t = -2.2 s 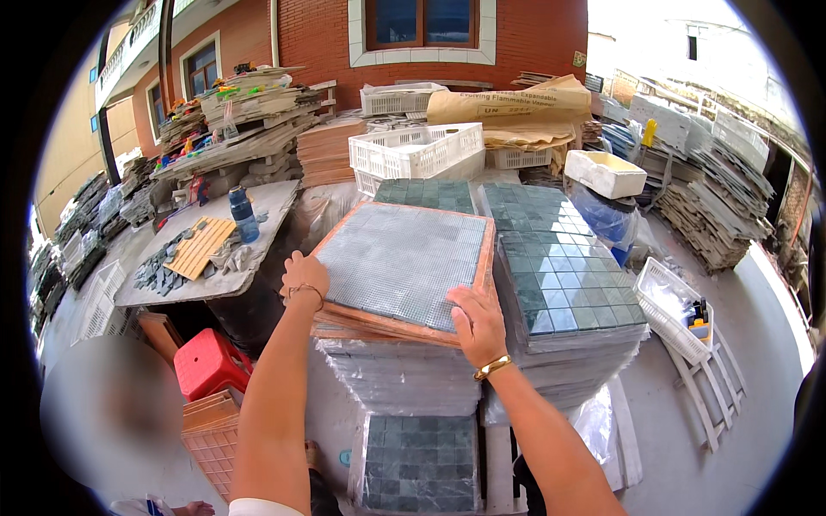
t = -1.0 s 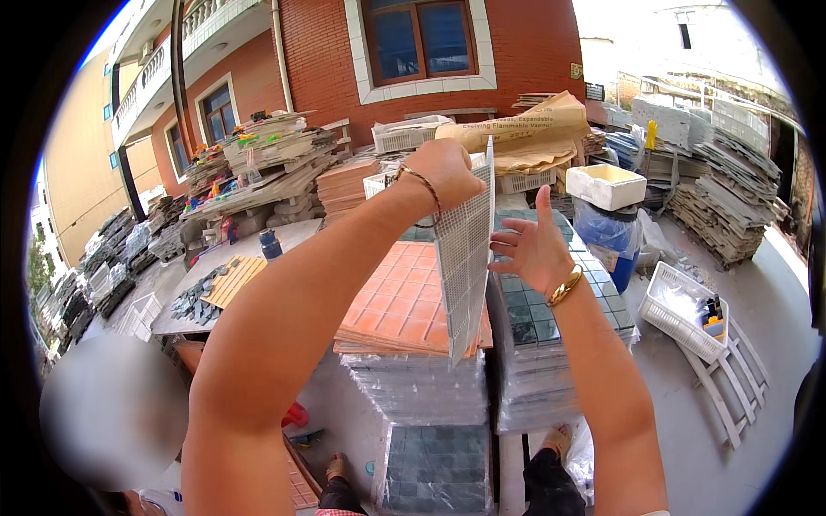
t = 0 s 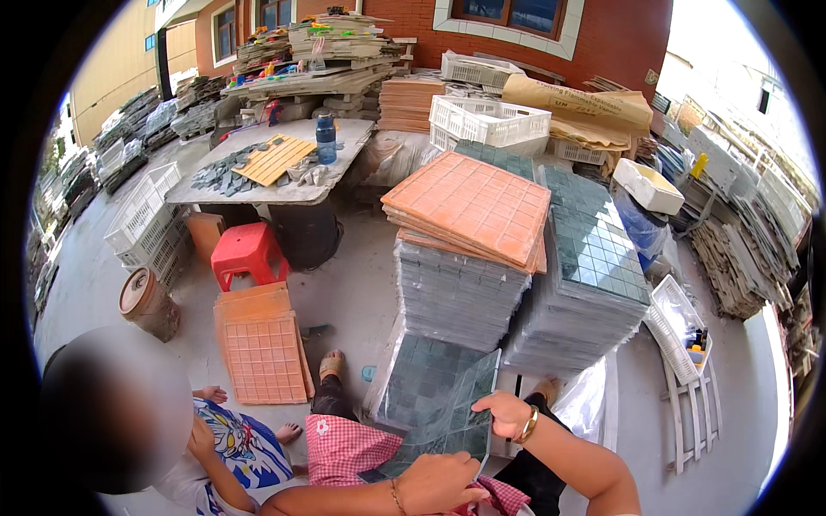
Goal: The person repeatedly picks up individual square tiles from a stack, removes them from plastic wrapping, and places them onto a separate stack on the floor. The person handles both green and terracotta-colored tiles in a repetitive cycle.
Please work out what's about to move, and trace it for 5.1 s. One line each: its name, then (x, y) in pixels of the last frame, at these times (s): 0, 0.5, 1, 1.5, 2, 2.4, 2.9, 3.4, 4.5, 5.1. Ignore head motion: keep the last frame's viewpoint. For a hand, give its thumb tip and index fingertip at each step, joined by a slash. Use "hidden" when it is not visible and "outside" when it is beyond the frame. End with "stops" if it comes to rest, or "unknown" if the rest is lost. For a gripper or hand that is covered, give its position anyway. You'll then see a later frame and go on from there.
green mosaic tile sheet: (449, 419) (479, 360) (449, 403) (436, 395) (434, 391) (431, 396) (433, 393) stops
left hand: (477, 485)/(464, 474) (429, 366)/(428, 351) (410, 411)/(405, 413) (401, 391)/(394, 394) (385, 391)/(380, 379) (372, 417)/(360, 417) (385, 414)/(373, 398) (381, 414)/(372, 404) (378, 422)/(369, 410) (377, 423)/(372, 411)
right hand: (473, 408)/(464, 399) (498, 355)/(481, 337) (487, 396)/(484, 385) (471, 392)/(473, 388) (481, 394)/(491, 386) (481, 428)/(485, 442) (477, 438)/(468, 445) (466, 420)/(481, 427) (464, 433)/(477, 427) (459, 439)/(476, 430)

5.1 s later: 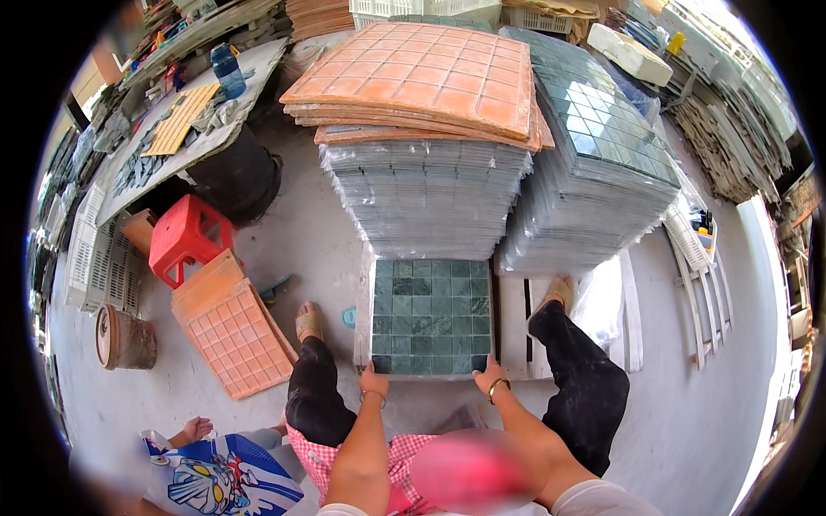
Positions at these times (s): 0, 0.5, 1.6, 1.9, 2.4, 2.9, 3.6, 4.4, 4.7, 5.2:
terracotta grid tray: (419, 74) (419, 74) (415, 59) (425, 58) (411, 63) (406, 21) (398, 49) (398, 60) (398, 9) (239, 96)
green mosaic tile sheet: hidden hidden hidden hidden hidden (438, 65) (443, 87) (449, 99) (409, 87) (414, 81)
left hand: (378, 377)/(369, 363) (402, 356)/(383, 346) (462, 96)/(468, 117) (472, 99)/(475, 120) (407, 112)/(408, 138) (388, 29)/(399, 38) (382, 77)/(398, 96) (398, 97)/(417, 103) outside (164, 180)/(174, 159)
right hand: (475, 372)/(492, 355) (460, 355)/(468, 327) (455, 357)/(455, 345) (455, 362)/(451, 345) (457, 368)/(451, 348) (462, 368)/(461, 354) (457, 364)/(453, 349) (404, 122)/(392, 131) (451, 145)/(433, 170) (489, 353)/(478, 347)

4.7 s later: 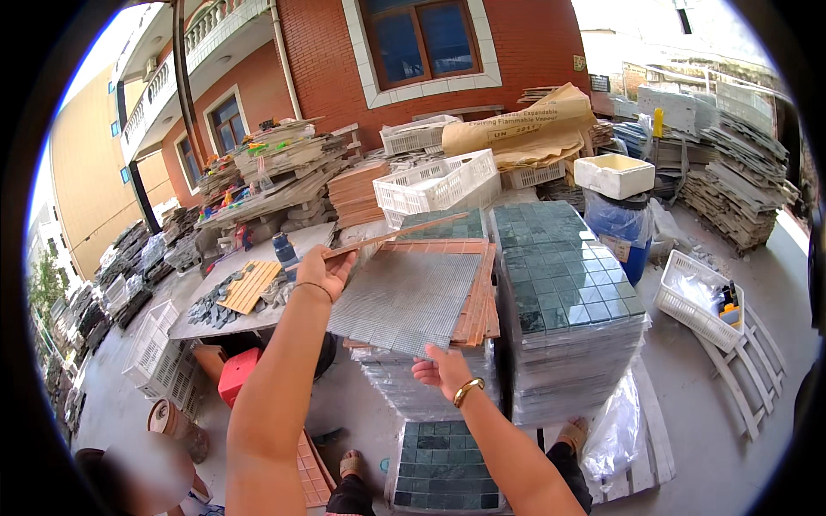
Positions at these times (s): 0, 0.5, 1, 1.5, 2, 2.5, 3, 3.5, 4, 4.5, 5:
terracotta grid tray: (394, 236) (297, 295) (267, 440) (289, 466) (291, 458) stops
clear plastic sheet: hidden hidden hidden hidden hidden (624, 421) (624, 421) (622, 428) (613, 452) (610, 449) (600, 448)
left hand: (329, 245)/(335, 245) (249, 346)/(256, 334) (272, 462)/(271, 457) (296, 493)/(306, 497) (311, 438)/(317, 435) (364, 489)/(358, 479) (355, 495)/(348, 490) (350, 499)/(344, 495) (351, 497)/(343, 493) (351, 497)/(345, 493) (359, 506)/(354, 499)
right hand: (429, 344)/(421, 361) (474, 485)/(469, 481) (483, 499)/(485, 489) (486, 500)/(489, 490) (474, 505)/(476, 494) (574, 426)/(570, 418) (585, 457)/(596, 452) (603, 450)/(604, 450) (604, 471)/(614, 464) (610, 468)/(608, 470) (616, 407)/(615, 408)

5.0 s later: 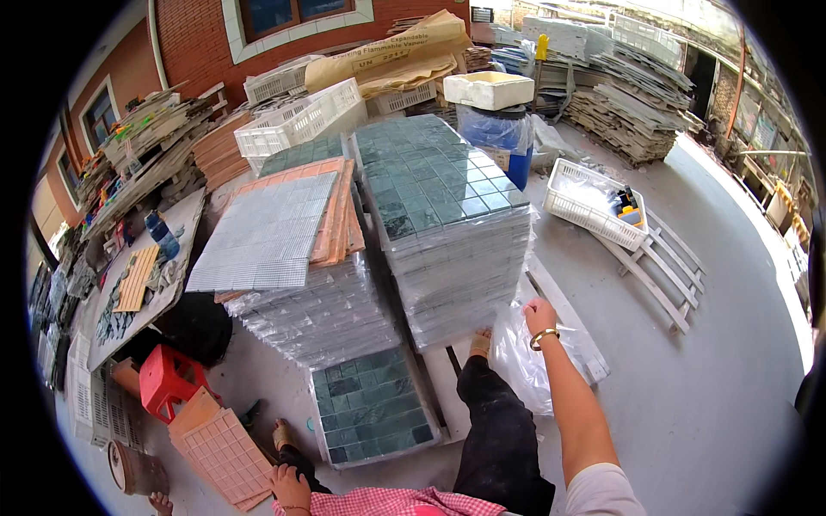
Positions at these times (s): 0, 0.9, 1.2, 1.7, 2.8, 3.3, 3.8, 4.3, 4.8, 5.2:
clear plastic sheet: (523, 355) (379, 422) (364, 449) (418, 421) (337, 436) (388, 444) (360, 437) (376, 413) (372, 406) (378, 405)
left hand: (304, 477)/(296, 470) (370, 450)/(378, 447) (351, 448)/(363, 444) (363, 449)/(366, 450) (326, 442)/(331, 445) (366, 428)/(361, 425) (319, 431)/(309, 418) (338, 412)/(323, 396) (385, 443)/(372, 421) (385, 438)/(373, 417)
right hand: (526, 309)/(526, 310) (403, 400)/(402, 398) (395, 460)/(374, 438) (430, 377)/(432, 376) (566, 326)/(573, 315) (385, 435)/(372, 420) (404, 394)/(406, 395) (406, 372)/(409, 375) (408, 367)/(404, 351) (406, 393)/(398, 373)

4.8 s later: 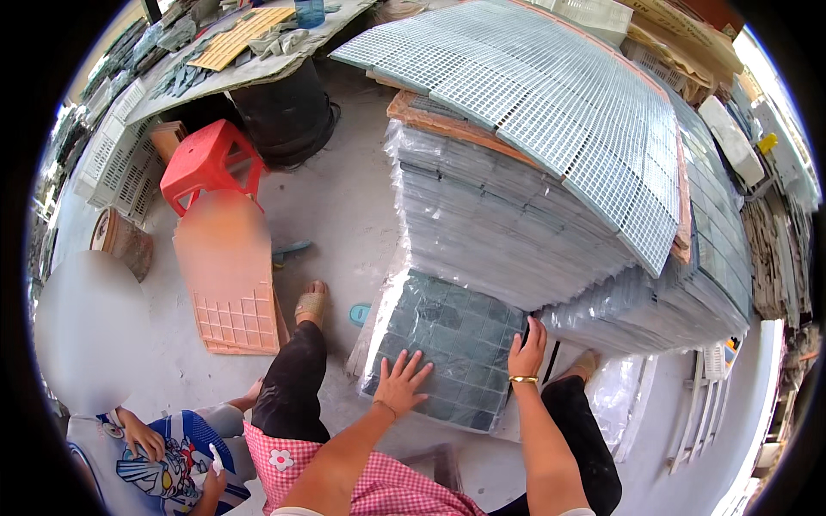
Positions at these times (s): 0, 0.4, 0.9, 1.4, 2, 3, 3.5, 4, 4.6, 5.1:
green mosaic tile sheet: (549, 103) (549, 103) (549, 103) (549, 103) (549, 103) (549, 103) (576, 35) (441, 489) (461, 381) (455, 352)
right hand: (513, 337)/(525, 320) (485, 356)/(494, 331) (492, 351)/(503, 324) (474, 363)/(482, 335) (502, 333)/(512, 308) (519, 224)/(530, 140) (637, 32)/(646, 26) unknown

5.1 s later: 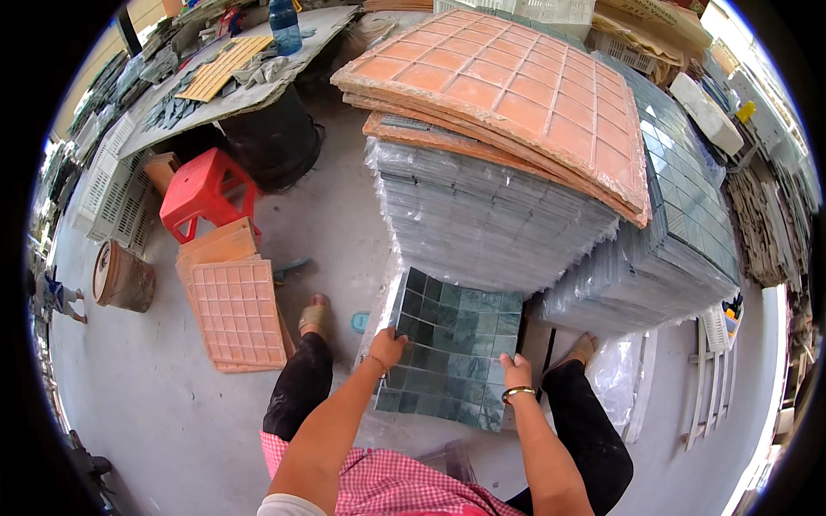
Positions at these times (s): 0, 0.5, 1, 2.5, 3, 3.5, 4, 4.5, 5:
terracotta grid tray: (510, 101) (510, 101) (510, 101) (510, 101) (510, 101) (510, 101) (514, 83) (523, 72) (534, 55)
left hand: (405, 338)/(395, 339) (385, 348)/(374, 329) (387, 349)/(379, 330) (385, 373)/(371, 352) (389, 390)/(371, 371) (420, 423)/(416, 402) (441, 417)/(440, 396) stops
right hand: (501, 354)/(509, 368) (499, 365)/(518, 353) (488, 368)/(511, 357) (480, 395)/(506, 377) (481, 392)/(501, 374) (641, 213)/(619, 232) (615, 193)/(626, 164) (642, 176)/(650, 163) (671, 127)/(684, 125)

